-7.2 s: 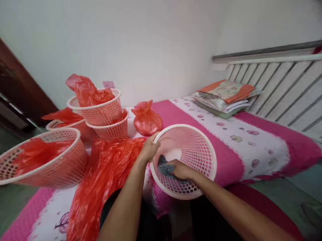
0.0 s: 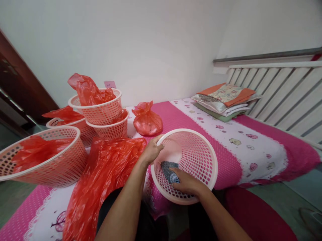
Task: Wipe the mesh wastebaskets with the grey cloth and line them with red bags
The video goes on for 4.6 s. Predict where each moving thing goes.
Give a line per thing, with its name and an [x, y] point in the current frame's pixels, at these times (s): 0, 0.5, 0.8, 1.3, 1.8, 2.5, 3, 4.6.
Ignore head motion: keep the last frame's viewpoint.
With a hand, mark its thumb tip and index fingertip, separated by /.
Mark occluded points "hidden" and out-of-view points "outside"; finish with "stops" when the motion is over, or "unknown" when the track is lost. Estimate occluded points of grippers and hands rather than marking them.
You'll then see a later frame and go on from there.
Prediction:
grey cloth: [170, 171] [170, 172] [170, 173] [171, 175] [170, 175] [169, 178] [176, 174] hidden
left hand: [165, 146]/[170, 136] [166, 146]/[170, 137] [166, 146]/[170, 137] [165, 145]/[169, 136] [166, 145]/[169, 136] [166, 145]/[170, 135] [165, 143]/[166, 133] [166, 139]/[166, 133]
right hand: [174, 186]/[167, 168] [176, 177]/[170, 172] [176, 188]/[168, 170] [172, 179]/[170, 175] [176, 182]/[168, 178] [175, 187]/[163, 170] [186, 177]/[174, 169] unknown

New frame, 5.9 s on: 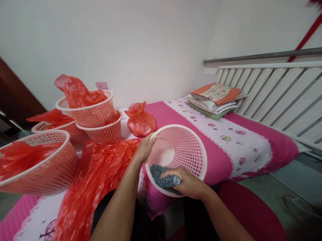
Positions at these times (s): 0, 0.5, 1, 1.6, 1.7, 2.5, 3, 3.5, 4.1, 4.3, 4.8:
grey cloth: [165, 177] [172, 169] [179, 162] [175, 176] [175, 176] [175, 184] [180, 158] [174, 151] [162, 163] [162, 167] [164, 177]
left hand: [158, 135]/[160, 133] [158, 136]/[161, 133] [160, 139]/[162, 132] [161, 140]/[163, 134] [161, 140]/[163, 134] [161, 139]/[162, 133] [157, 133]/[162, 134] [159, 134]/[164, 134] [159, 134]/[161, 140] [159, 134]/[162, 138] [158, 134]/[163, 136]

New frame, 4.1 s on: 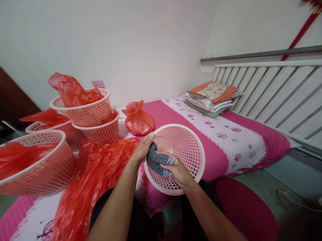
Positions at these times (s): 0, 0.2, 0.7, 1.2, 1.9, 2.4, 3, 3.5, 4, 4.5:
grey cloth: [159, 161] [159, 165] [161, 174] [177, 181] [180, 160] [169, 166] [171, 181] [183, 149] [172, 141] [159, 167]
left hand: [156, 133]/[158, 139] [156, 132]/[159, 136] [155, 132]/[160, 134] [154, 133]/[159, 133] [154, 132]/[159, 134] [155, 132]/[160, 135] [156, 133]/[160, 135] [156, 132]/[161, 133] [159, 134]/[166, 131] [156, 133]/[161, 132]
right hand: [158, 166]/[157, 154] [159, 171]/[156, 159] [164, 181]/[156, 177] [188, 183]/[182, 187] [185, 159]/[183, 153] [177, 169]/[169, 160] [182, 186]/[178, 190] [189, 148]/[190, 144] [174, 139]/[176, 135] [163, 170]/[157, 162]

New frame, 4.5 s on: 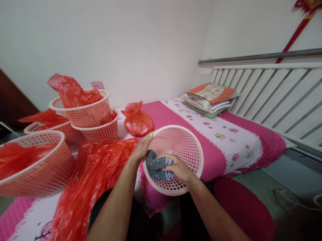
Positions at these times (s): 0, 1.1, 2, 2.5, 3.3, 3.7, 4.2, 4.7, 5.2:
pink mesh wastebasket: [173, 160] [173, 159] [172, 158] [177, 147] [172, 155] stops
grey cloth: [158, 167] [173, 165] [169, 178] [166, 165] [179, 156] [172, 170] [169, 172] [164, 174] [178, 155]
left hand: [154, 133]/[160, 133] [157, 134]/[160, 131] [155, 134]/[156, 135] [160, 140]/[159, 131] [149, 143]/[155, 133] [152, 144]/[157, 134] stops
right hand: [161, 170]/[156, 161] [181, 167]/[174, 159] [174, 190]/[167, 182] [167, 173]/[164, 166] [184, 164]/[176, 155] [175, 181]/[167, 178] unknown

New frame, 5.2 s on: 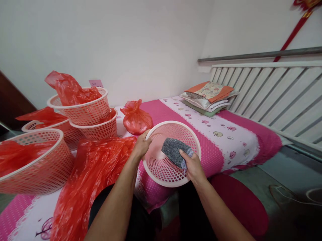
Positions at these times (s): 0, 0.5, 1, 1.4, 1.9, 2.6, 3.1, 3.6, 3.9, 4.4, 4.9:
pink mesh wastebasket: [172, 154] [172, 154] [172, 155] [172, 155] [172, 154] [171, 154] [168, 154] [157, 154] [157, 156] [157, 161] [155, 165]
grey cloth: [176, 152] [166, 161] [160, 165] [158, 165] [159, 167] [182, 157] [183, 150] [170, 122] [134, 126] [133, 131] [133, 130]
left hand: [153, 140]/[157, 131] [154, 139]/[157, 131] [154, 139]/[157, 131] [154, 139]/[157, 130] [153, 139]/[156, 130] [155, 135]/[158, 130] [151, 136]/[157, 130] [136, 139]/[142, 130] [136, 139]/[141, 132] [135, 146]/[141, 142] [131, 149]/[136, 144]
right hand: [179, 149]/[178, 146] [168, 161]/[165, 155] [159, 173]/[157, 161] [157, 169]/[153, 160] [158, 166]/[155, 162] [191, 151]/[186, 149] [190, 143]/[185, 140] [170, 124]/[173, 116] [140, 134]/[128, 124] [119, 148]/[119, 139] [126, 146]/[120, 138]

